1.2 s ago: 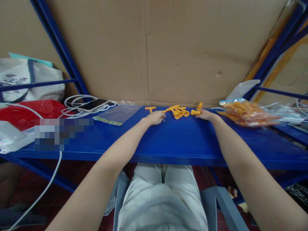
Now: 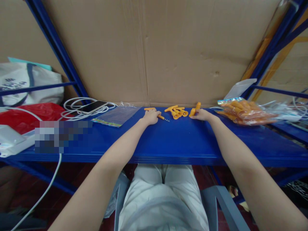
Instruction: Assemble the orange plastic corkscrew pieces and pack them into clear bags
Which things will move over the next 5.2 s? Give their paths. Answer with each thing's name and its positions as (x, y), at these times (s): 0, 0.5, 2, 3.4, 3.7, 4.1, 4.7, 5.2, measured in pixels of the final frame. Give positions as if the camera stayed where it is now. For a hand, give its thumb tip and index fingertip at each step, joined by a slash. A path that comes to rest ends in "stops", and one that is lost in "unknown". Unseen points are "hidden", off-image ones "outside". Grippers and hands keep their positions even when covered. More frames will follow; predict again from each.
orange T-handle corkscrew: (160, 117) (161, 117) (164, 112) stops
orange corkscrew sleeve: (193, 112) (193, 111) (178, 111) (176, 111) stops
right hand: (190, 117)/(192, 116) (188, 116)/(191, 114) (177, 115)/(171, 108) (175, 108)/(177, 114) (175, 112)/(177, 111) (175, 109)/(176, 114) (175, 115)/(175, 111) (174, 111)/(178, 115)

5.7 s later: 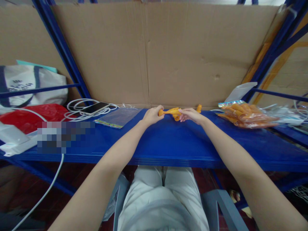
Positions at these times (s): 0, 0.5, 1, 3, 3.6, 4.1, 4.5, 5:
orange T-handle corkscrew: (165, 112) (166, 112) (177, 108) (182, 110) (181, 112) (181, 112) (180, 112) (178, 110)
orange corkscrew sleeve: (176, 112) (177, 111) (185, 107) (188, 113) (184, 115) (183, 116) stops
orange T-handle corkscrew: hidden (150, 110) (153, 112) (157, 118) (164, 121) (162, 123) (160, 123) (159, 121)
left hand: (162, 115)/(163, 110) (163, 116)/(164, 110) (155, 118)/(158, 112) (156, 119)/(158, 118) (163, 122)/(168, 122) (167, 120)/(168, 122) (164, 120)/(166, 120) (156, 119)/(161, 119)
right hand: (176, 109)/(179, 116) (175, 109)/(179, 114) (178, 110)/(180, 105) (187, 116)/(185, 108) (183, 117)/(179, 113) (183, 118)/(178, 112) (184, 117)/(180, 110) (197, 112)/(195, 105)

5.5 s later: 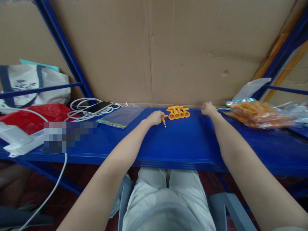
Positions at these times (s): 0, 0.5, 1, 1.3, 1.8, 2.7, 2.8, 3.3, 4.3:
orange T-handle corkscrew: (163, 120) (165, 121) (170, 122) (171, 118) (170, 117) (168, 116) stops
orange corkscrew sleeve: (203, 107) (203, 111) (202, 113) (196, 114) (188, 118) (183, 115) stops
left hand: (160, 119)/(165, 119) (160, 119)/(165, 119) (165, 123)/(166, 122) (166, 120)/(167, 118) (166, 120)/(166, 117) (166, 118)/(166, 113) stops
right hand: (203, 111)/(201, 109) (203, 115)/(200, 112) (198, 117)/(201, 115) (197, 119)/(195, 115) (190, 121)/(187, 117) (180, 119)/(177, 114) (180, 118)/(176, 114) (182, 115)/(183, 111) (182, 113)/(184, 115)

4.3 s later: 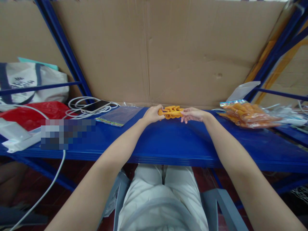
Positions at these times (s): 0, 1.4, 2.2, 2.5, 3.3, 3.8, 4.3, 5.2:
orange T-handle corkscrew: (165, 113) (164, 112) (164, 113) (164, 113) (165, 112) (184, 101) (184, 108) hidden
orange corkscrew sleeve: (178, 114) (177, 112) (176, 113) (176, 114) (177, 111) (194, 101) (188, 112) (202, 113)
assembled orange corkscrew: (167, 114) (167, 114) (167, 114) (167, 114) (167, 114) (167, 114) (167, 113) (173, 111)
assembled orange corkscrew: (176, 110) (176, 110) (176, 110) (176, 110) (176, 110) (176, 110) (176, 110) (182, 109)
left hand: (162, 116)/(163, 111) (161, 116)/(161, 111) (161, 116)/(161, 111) (161, 116)/(161, 112) (163, 115)/(163, 110) (165, 117)/(167, 111) (168, 121)/(170, 113) (146, 114)/(141, 112)
right hand: (178, 113)/(180, 115) (177, 106)/(178, 116) (176, 112)/(177, 115) (176, 112)/(178, 116) (177, 105)/(177, 111) (188, 99)/(191, 101) (185, 115)/(187, 112) (170, 118)/(168, 117)

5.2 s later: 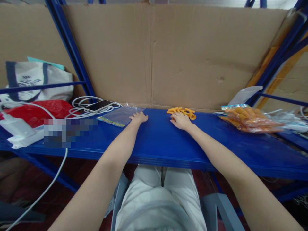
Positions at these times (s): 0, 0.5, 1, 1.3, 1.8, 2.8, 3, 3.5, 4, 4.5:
assembled orange corkscrew: (174, 113) (183, 115) (184, 118) (179, 119) (179, 116) (171, 117) (169, 117) (167, 118) (164, 120) (162, 121)
assembled orange corkscrew: (179, 111) (187, 112) hidden hidden hidden hidden hidden hidden hidden hidden
assembled orange corkscrew: (184, 112) (192, 112) hidden hidden hidden hidden hidden hidden hidden hidden
clear bag with printed header: (122, 116) (137, 115) (143, 115) (143, 115) (145, 114) (158, 116) (161, 117) (167, 119) (171, 123) (171, 123)
left hand: (148, 115)/(143, 113) (153, 116)/(152, 116) (157, 116)/(159, 113) (157, 119)/(163, 118) (154, 119)/(158, 118) (143, 115)/(140, 108) (145, 115)/(142, 110) (155, 117)/(153, 111) (157, 117)/(160, 114) (158, 116)/(160, 113)
right hand: (171, 120)/(170, 119) (183, 119)/(184, 117) (186, 121)/(185, 117) (180, 122)/(180, 120) (182, 119)/(182, 118) (173, 119)/(174, 118) (172, 119)/(174, 118) (167, 119)/(172, 120) (168, 124)/(165, 121) (167, 129)/(162, 123)

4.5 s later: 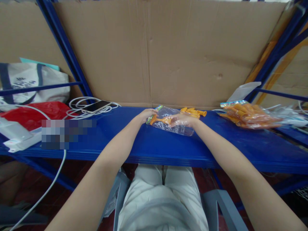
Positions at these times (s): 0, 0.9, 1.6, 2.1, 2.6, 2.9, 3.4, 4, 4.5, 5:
assembled orange corkscrew: (161, 120) (152, 118) (153, 119) (153, 120) (157, 121) (162, 123) (164, 124) (155, 120) (154, 117) (154, 118)
assembled orange corkscrew: hidden (189, 114) (189, 114) hidden hidden hidden hidden hidden (187, 113) (183, 118)
assembled orange corkscrew: hidden (190, 110) (189, 104) (176, 114) (173, 112) (169, 114) (169, 115) (158, 113) (153, 113) (153, 112)
clear bag with printed header: (170, 121) (161, 115) (162, 117) (163, 119) (166, 119) (169, 121) (170, 122) (163, 117) (158, 115) (158, 115)
left hand: (157, 114)/(159, 112) (146, 113)/(147, 109) unknown
right hand: (167, 127)/(161, 122) (188, 110)/(187, 112) (191, 109)/(192, 108) (178, 116)/(179, 115) (173, 113)/(174, 113) (169, 115)/(168, 113) (169, 114)/(169, 114) (177, 112)/(173, 111) (188, 115)/(192, 116) (186, 118)/(179, 118)

